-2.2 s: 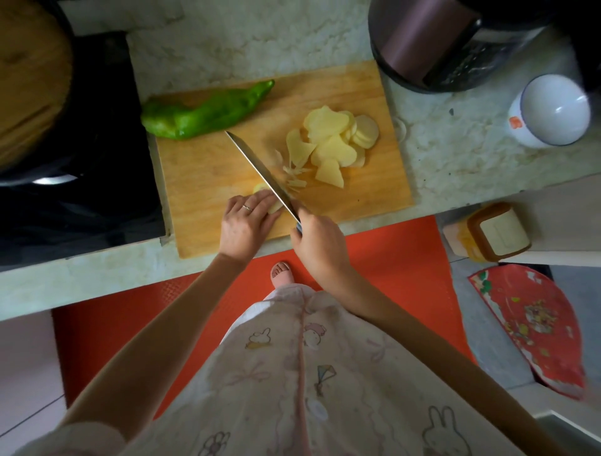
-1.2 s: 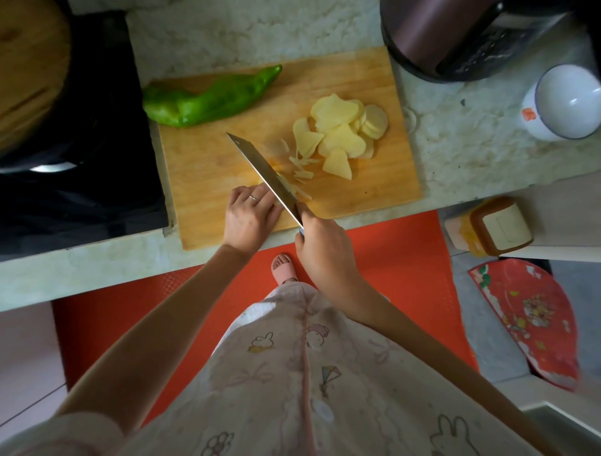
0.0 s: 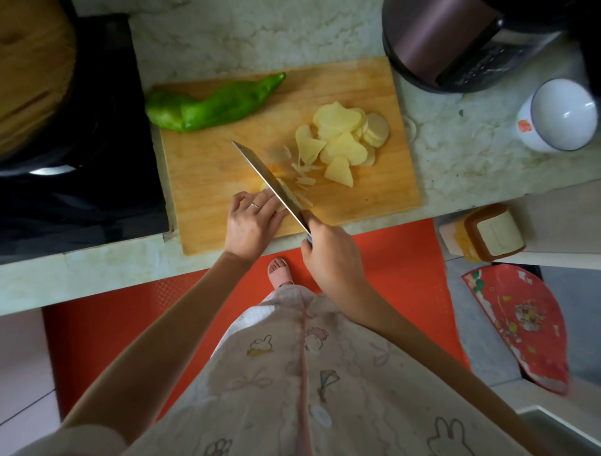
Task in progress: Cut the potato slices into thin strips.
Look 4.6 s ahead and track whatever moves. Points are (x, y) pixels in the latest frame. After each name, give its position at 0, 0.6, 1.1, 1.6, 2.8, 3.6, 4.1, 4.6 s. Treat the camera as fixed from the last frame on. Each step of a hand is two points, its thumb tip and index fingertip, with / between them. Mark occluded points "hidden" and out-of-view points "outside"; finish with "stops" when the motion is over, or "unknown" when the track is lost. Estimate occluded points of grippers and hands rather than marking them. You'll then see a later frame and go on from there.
steel cleaver with black handle: (278, 191) (279, 191) (280, 191) (281, 195) (295, 190) (362, 187) (357, 196) (358, 216)
small stack of potato slices: (269, 191) (271, 192) (274, 194) (274, 195) (279, 195) hidden hidden (282, 199)
bunch of thin potato strips: (301, 175) (301, 175) (301, 175) (301, 175) (301, 175) (352, 160) (338, 160) (304, 171)
left hand: (282, 198)/(276, 197) (281, 197)/(276, 195) (282, 199)/(275, 194) (281, 199)/(274, 197) (288, 205)/(278, 194) (331, 172)/(323, 134) (337, 155)/(340, 155) (302, 150)/(316, 164)
right hand: (304, 230)/(300, 209) (303, 232)/(301, 217) (306, 231)/(305, 221) (306, 234)/(302, 213) (323, 229)/(317, 207) (392, 224)/(401, 204) (407, 217)/(406, 201) (400, 240)/(404, 218)

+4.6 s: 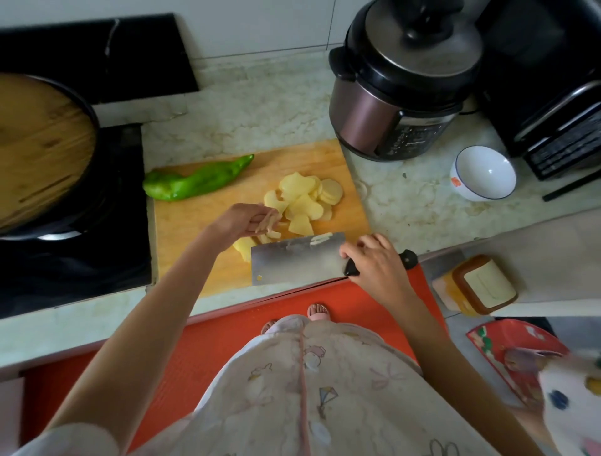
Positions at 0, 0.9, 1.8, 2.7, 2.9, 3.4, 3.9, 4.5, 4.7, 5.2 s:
steel cleaver with black handle: (314, 260) (306, 256) (323, 223) (290, 228) (285, 230) (272, 239) (271, 243) (264, 244) (264, 240) (246, 239)
left hand: (264, 208)/(276, 218) (292, 220)/(299, 212) (242, 235)/(252, 221) (262, 256)/(249, 234) (260, 255)/(245, 233) (260, 257)/(247, 234) (256, 254)/(237, 236) (258, 256)/(241, 239) (260, 263)/(243, 239) (251, 256)/(247, 243)
right hand: (355, 280)/(351, 258) (350, 263)/(347, 252) (351, 257)/(359, 247) (312, 259)/(315, 251) (307, 260)/(311, 252) (299, 268)/(302, 257) (288, 267)/(292, 253) (279, 269)/(285, 250) (281, 267)/(286, 253) (274, 271)/(275, 260)

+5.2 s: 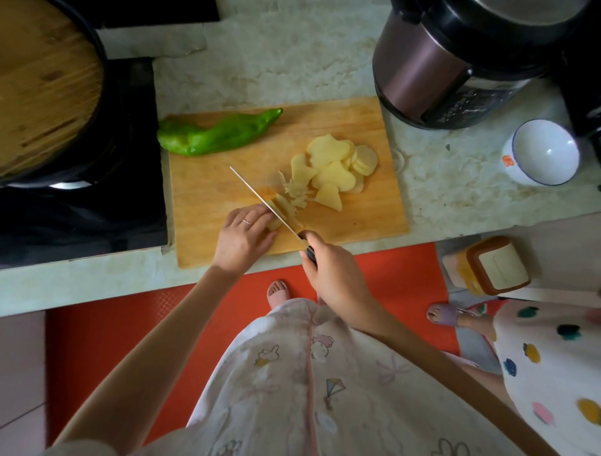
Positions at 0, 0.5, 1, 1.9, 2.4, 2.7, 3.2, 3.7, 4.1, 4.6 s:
steel cleaver with black handle: (272, 210) (280, 213) (273, 212) (274, 211) (270, 197) (274, 210) (275, 210) (270, 201) (272, 208) (267, 201)
right hand: (301, 247)/(301, 235) (296, 247)/(297, 240) (298, 243)/(293, 226) (299, 242)/(295, 231) (295, 230)/(294, 228) (301, 242)/(296, 234) (300, 243)/(299, 242) (295, 237)/(297, 243) (299, 242)/(300, 248) (292, 235)/(294, 241)

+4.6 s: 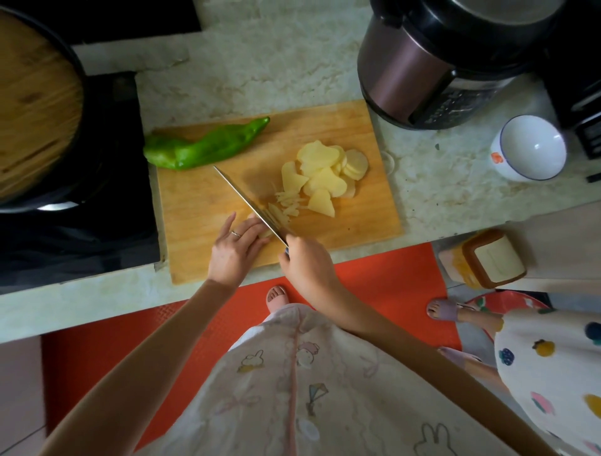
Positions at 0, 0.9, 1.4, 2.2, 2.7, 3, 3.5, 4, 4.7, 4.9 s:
steel cleaver with black handle: (257, 212) (259, 216) (261, 221) (277, 214) (305, 221) (310, 234) (336, 232) (334, 199) (260, 222) (259, 225)
bunch of thin potato strips: (285, 204) (285, 204) (285, 204) (288, 203) (297, 202) (300, 209) (290, 193) (285, 207) stops
left hand: (262, 230)/(260, 222) (260, 228)/(258, 221) (261, 228)/(257, 223) (264, 231)/(260, 223) (250, 202)/(251, 186) (307, 222)/(320, 201) (279, 196)/(289, 190) (258, 207)/(262, 200) (262, 236)/(260, 226) (263, 234)/(258, 228)
right hand: (284, 244)/(287, 251) (289, 247)/(291, 253) (289, 252)/(289, 254) (304, 251)/(309, 260) (355, 258)/(341, 229) (366, 242)/(342, 222) (395, 244)/(374, 220) (348, 239)/(348, 227) (283, 252)/(284, 238) (283, 255)/(284, 243)

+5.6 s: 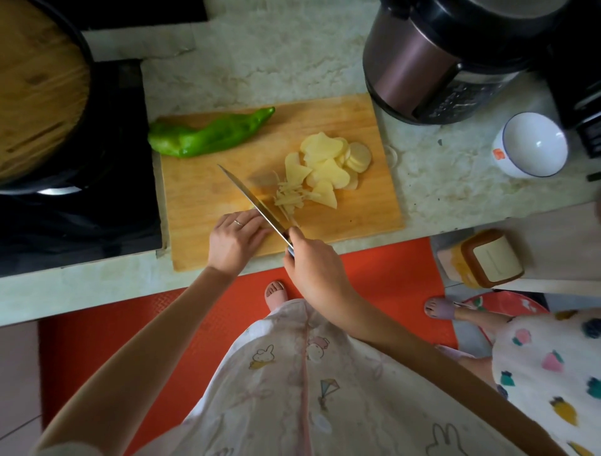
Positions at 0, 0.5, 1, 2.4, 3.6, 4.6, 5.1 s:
right hand: (286, 243)/(288, 231) (291, 246)/(292, 234) (290, 246)/(288, 235) (289, 242)/(289, 233) (294, 248)/(294, 241) (289, 250)/(287, 235) (295, 253)/(293, 243)

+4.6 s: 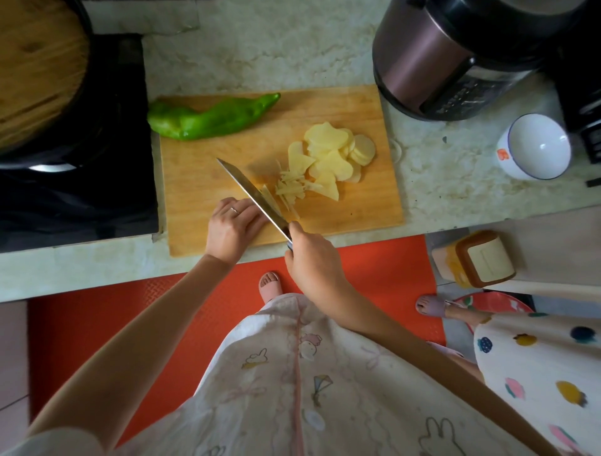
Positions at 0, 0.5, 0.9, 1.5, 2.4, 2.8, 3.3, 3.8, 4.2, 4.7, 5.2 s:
steel cleaver with black handle: (260, 202) (265, 204) (255, 205) (259, 205) (261, 199) (260, 202) (252, 191) (263, 201) (258, 203) (257, 204) (258, 190)
right hand: (289, 240)/(288, 225) (295, 244)/(293, 234) (290, 240)/(287, 228) (292, 242)/(289, 230) (292, 238)/(292, 235) (290, 238)/(289, 232) (280, 225)/(283, 222) (290, 238)/(289, 230) (289, 239)/(287, 232) (285, 239)/(285, 230) (285, 228)/(288, 230)

